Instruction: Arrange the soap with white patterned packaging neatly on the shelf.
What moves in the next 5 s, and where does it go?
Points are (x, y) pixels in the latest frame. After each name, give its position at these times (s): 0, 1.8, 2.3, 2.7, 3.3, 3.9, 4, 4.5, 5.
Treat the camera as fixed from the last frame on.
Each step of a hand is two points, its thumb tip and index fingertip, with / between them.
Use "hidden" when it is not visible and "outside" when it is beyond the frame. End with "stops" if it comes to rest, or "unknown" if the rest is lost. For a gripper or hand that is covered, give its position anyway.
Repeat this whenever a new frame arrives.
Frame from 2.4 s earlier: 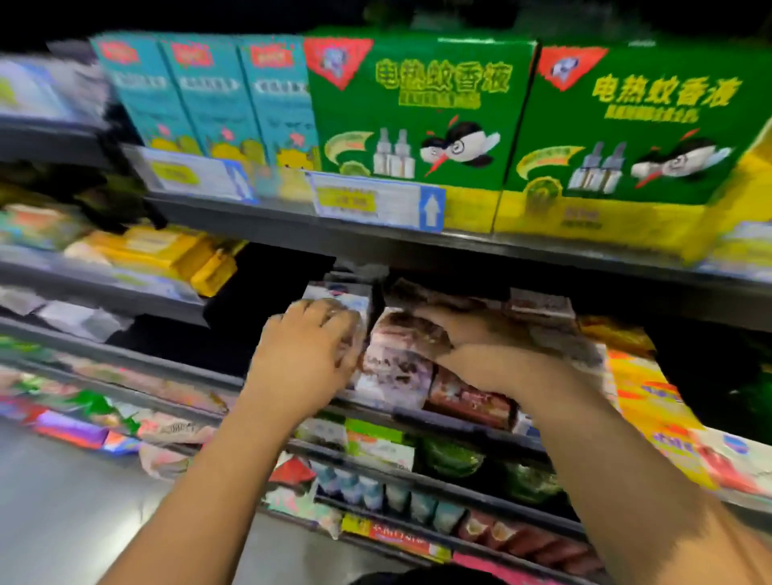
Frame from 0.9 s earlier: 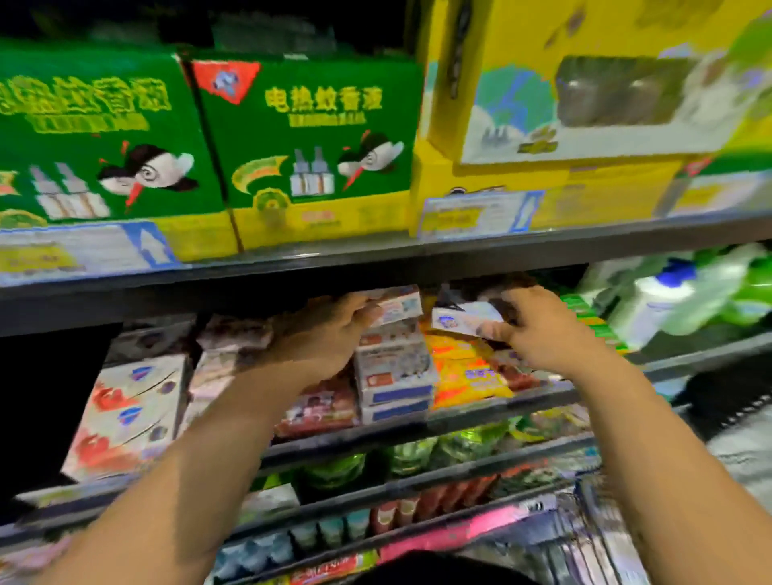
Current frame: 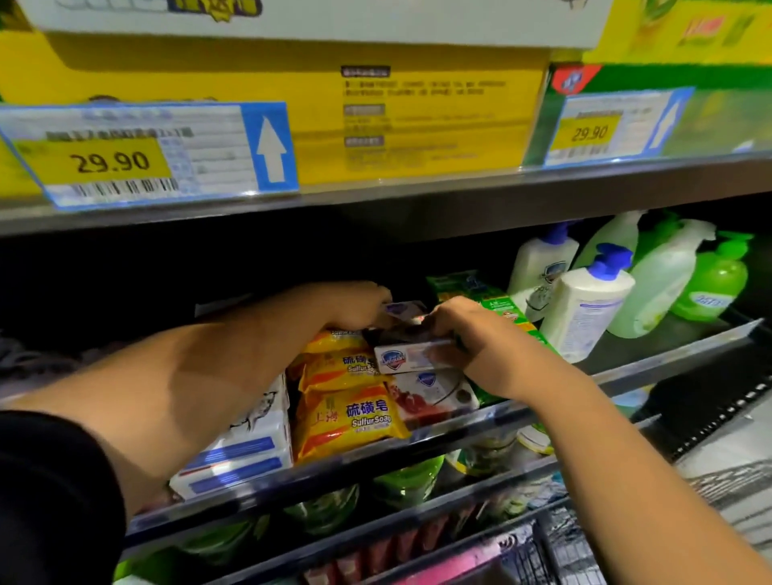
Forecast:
white pomegranate soap box: outside outside outside outside outside outside outside outside (330, 294)
white pomegranate soap box: outside outside outside outside outside outside outside outside (426, 352)
left hand: (389, 321)/(386, 313) (219, 372)/(228, 329) outside outside outside outside outside outside (334, 305)/(322, 308)
right hand: (433, 352)/(432, 336) (249, 323)/(282, 304) outside unknown

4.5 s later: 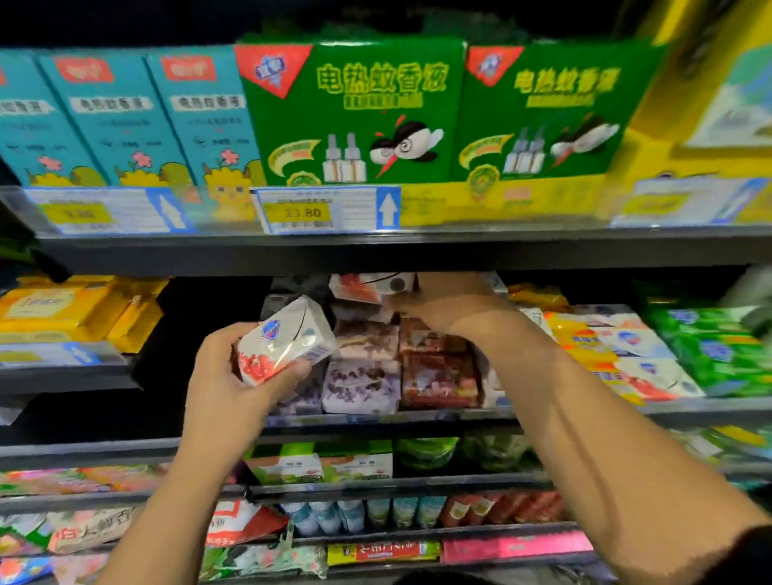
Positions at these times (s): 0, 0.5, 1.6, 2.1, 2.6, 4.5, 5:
white pomegranate soap box: (285, 341) (593, 285) (601, 306) (623, 301) hidden hidden hidden
white pomegranate soap box: (373, 286) (669, 344) (659, 364) (671, 364) hidden hidden hidden
white and lavender soap box: hidden hidden hidden hidden hidden (278, 300) (400, 277)
white and lavender soap box: hidden hidden hidden hidden hidden (308, 274) (474, 295)
left hand: (315, 369)/(278, 331) (591, 294)/(585, 295) (605, 298)/(595, 287) (614, 308)/(602, 306) (414, 288)/(392, 294) (288, 326)/(260, 288) (416, 282)/(386, 270)
right hand: (391, 296)/(404, 288) (686, 370)/(700, 344) (688, 387)/(664, 344) (666, 342)/(650, 327) (485, 311)/(480, 292) (323, 289)/(314, 268) unknown

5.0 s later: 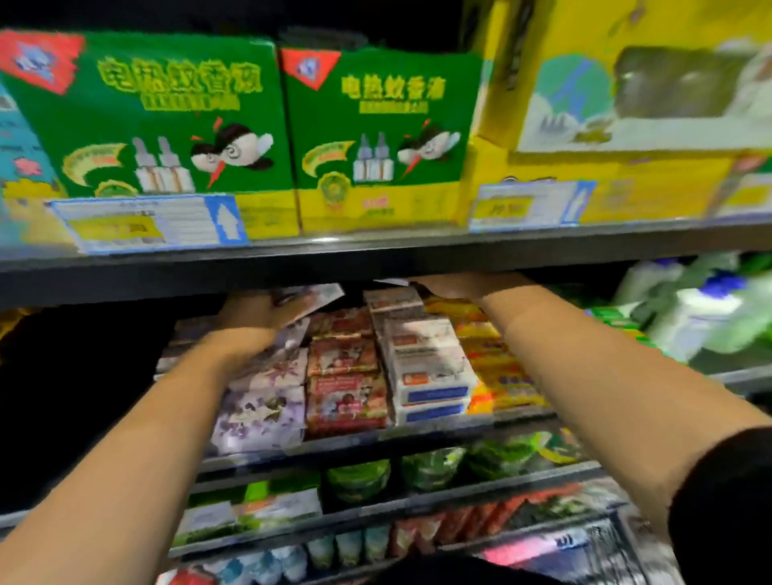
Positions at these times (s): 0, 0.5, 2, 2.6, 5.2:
white and lavender soap box: (309, 297) (509, 289) hidden hidden hidden
white and lavender soap box: (388, 312) (557, 325) (527, 326) hidden (540, 330)
left hand: (320, 301)/(296, 290) (535, 282)/(499, 292) (488, 301)/(482, 289) (184, 404)/(163, 384) unknown

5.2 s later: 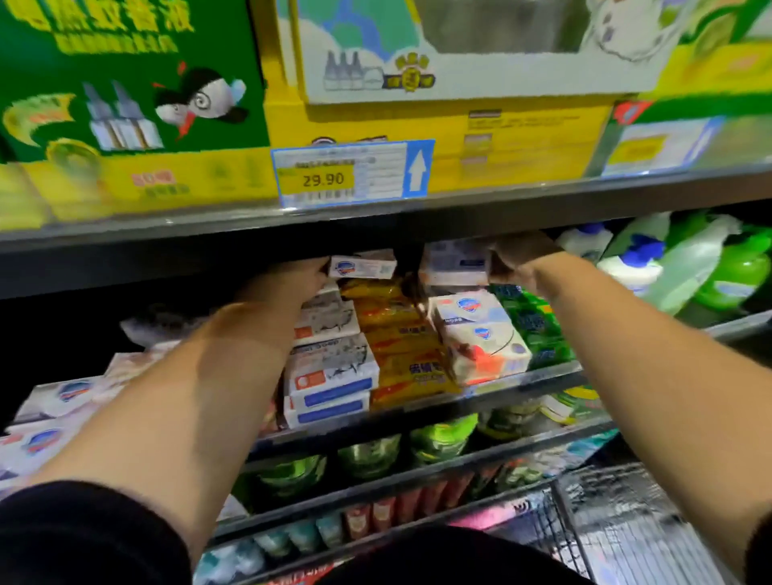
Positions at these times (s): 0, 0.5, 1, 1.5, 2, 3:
white and lavender soap box: hidden hidden (430, 261) (445, 261) (457, 266) hidden
white grapefruit soap box: hidden (467, 275) (482, 282) (488, 328) (488, 330) hidden

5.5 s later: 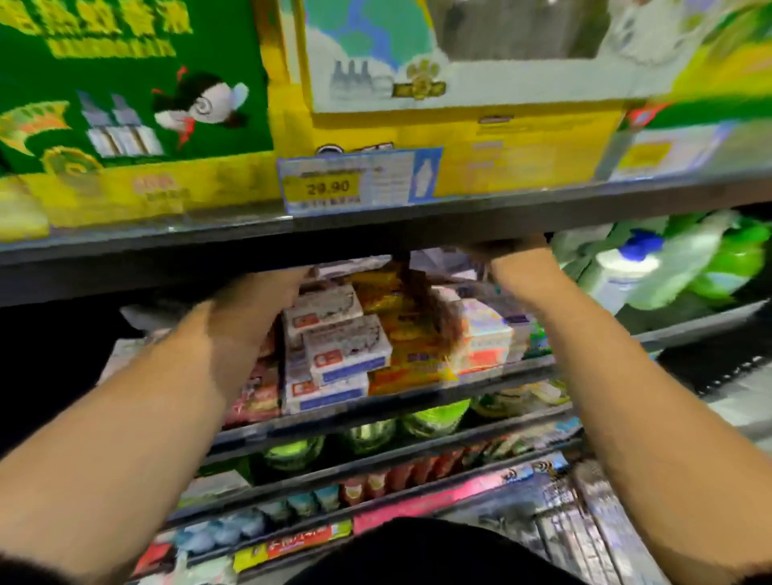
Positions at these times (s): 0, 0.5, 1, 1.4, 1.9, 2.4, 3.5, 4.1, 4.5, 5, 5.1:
white and lavender soap box: hidden (496, 276) (491, 276) (500, 277) (480, 281) (471, 283) (471, 283) (471, 283) (471, 283) hidden hidden
white and blue goat soap box: (346, 347) (346, 347) hidden hidden hidden hidden (328, 359) stops
green soap pack: (552, 320) (552, 320) (552, 320) (552, 320) (552, 320) (552, 320) (552, 320) (552, 320) (547, 322) (541, 324) (534, 325)

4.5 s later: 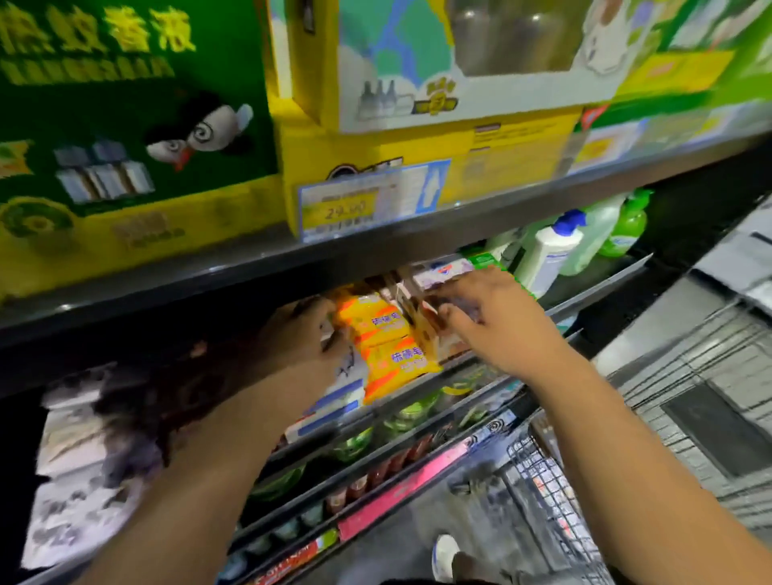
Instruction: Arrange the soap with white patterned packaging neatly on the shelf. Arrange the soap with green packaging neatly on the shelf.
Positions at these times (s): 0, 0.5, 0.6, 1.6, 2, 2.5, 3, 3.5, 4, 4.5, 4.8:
green soap pack: (505, 301) (498, 303) (490, 304) (493, 303) (506, 299) (571, 278) (588, 289) (596, 285) (586, 267) (583, 279) (583, 282)
left hand: (347, 326)/(337, 308) (515, 295)/(489, 265) (524, 299)/(488, 284) (515, 319)/(483, 283) (508, 323)/(486, 273) (528, 321)/(500, 252) (605, 281)/(583, 256) (592, 314)/(620, 234) (603, 267)/(557, 232) (616, 310)/(567, 247) (629, 314)/(610, 243)
right hand: (445, 308)/(439, 299) (534, 308)/(520, 286) (527, 318)/(507, 285) (518, 316)/(509, 272) (523, 319)/(510, 261) (577, 304)/(585, 255) (622, 255)/(580, 266) (619, 258)/(578, 266) (634, 254)/(591, 246) (658, 261)/(587, 262) (581, 326)/(583, 272)

